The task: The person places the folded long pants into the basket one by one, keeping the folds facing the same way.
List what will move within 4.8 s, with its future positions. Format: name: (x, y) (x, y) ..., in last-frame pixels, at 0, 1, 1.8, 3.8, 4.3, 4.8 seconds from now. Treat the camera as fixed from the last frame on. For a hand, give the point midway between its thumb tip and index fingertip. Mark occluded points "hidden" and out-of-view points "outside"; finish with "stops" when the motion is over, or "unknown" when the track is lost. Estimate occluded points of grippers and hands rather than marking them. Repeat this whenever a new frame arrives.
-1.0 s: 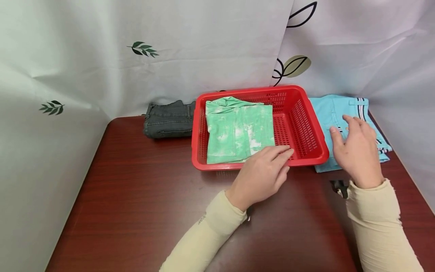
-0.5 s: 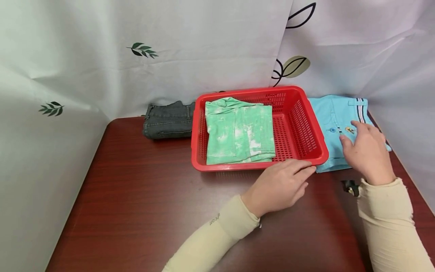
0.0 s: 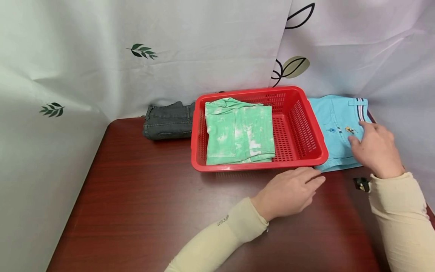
light blue folded pants: (335, 127) (335, 127) (334, 128) (343, 148) stops
left hand: (320, 187) (328, 185) (331, 181) (325, 210) (326, 202) (331, 185)
right hand: (360, 127) (358, 131) (357, 136) (366, 161) (372, 162) unknown

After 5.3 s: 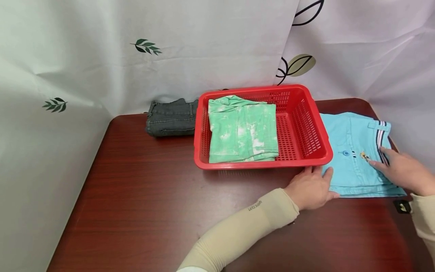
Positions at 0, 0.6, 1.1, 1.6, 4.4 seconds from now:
light blue folded pants: (349, 151) (350, 158) (352, 163) (353, 163) (364, 168)
left hand: (335, 185) (332, 190) (324, 183) (322, 185) (346, 177)
right hand: (380, 156) (385, 168) (389, 174) (388, 164) unknown

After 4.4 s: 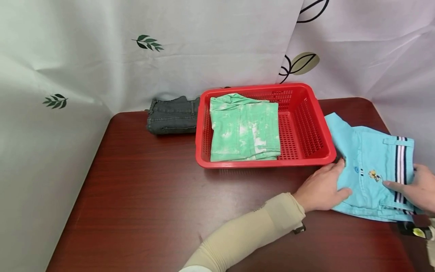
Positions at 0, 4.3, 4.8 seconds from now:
light blue folded pants: (367, 168) (372, 144) (368, 141)
left hand: (349, 177) (337, 161) (328, 159)

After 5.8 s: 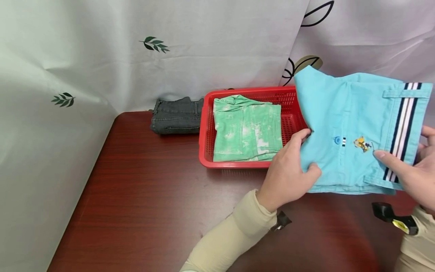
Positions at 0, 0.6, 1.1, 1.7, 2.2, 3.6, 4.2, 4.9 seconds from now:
light blue folded pants: (353, 131) (342, 125) (331, 122) (316, 119) (299, 117) (268, 114) (258, 116) (250, 120)
left hand: (314, 147) (302, 140) (292, 137) (277, 132) (262, 129) (229, 121) (221, 121) (215, 122)
right hand: (395, 138) (383, 130) (372, 126) (351, 123) (333, 119) (297, 111) (285, 112) (276, 117)

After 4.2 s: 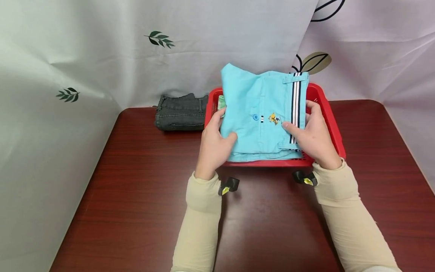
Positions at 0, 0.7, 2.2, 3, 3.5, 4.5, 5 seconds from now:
light blue folded pants: (264, 114) (256, 118) (254, 120) stops
left hand: (226, 118) (220, 120) (223, 123) (224, 133) (225, 134) (220, 127) (211, 125)
right hand: (292, 110) (282, 115) (279, 125) (276, 125) (278, 125) (277, 123) (275, 122)

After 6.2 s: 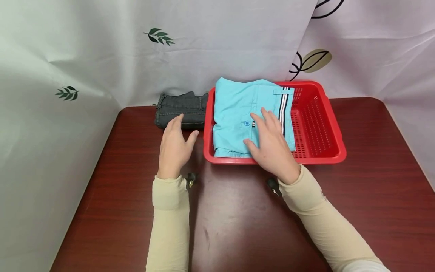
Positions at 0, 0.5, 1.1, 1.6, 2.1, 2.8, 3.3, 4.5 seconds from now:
dark gray folded pants: (183, 111) (183, 111) (183, 111) (183, 111) (184, 111) (184, 114) (184, 118) (179, 130)
left hand: (185, 122) (176, 121) (170, 113) (170, 106) (172, 108) (172, 116) (170, 120) (164, 131)
right hand: (247, 127) (232, 133) (221, 140) (210, 148) (202, 156) (199, 163) (191, 172) (186, 176)

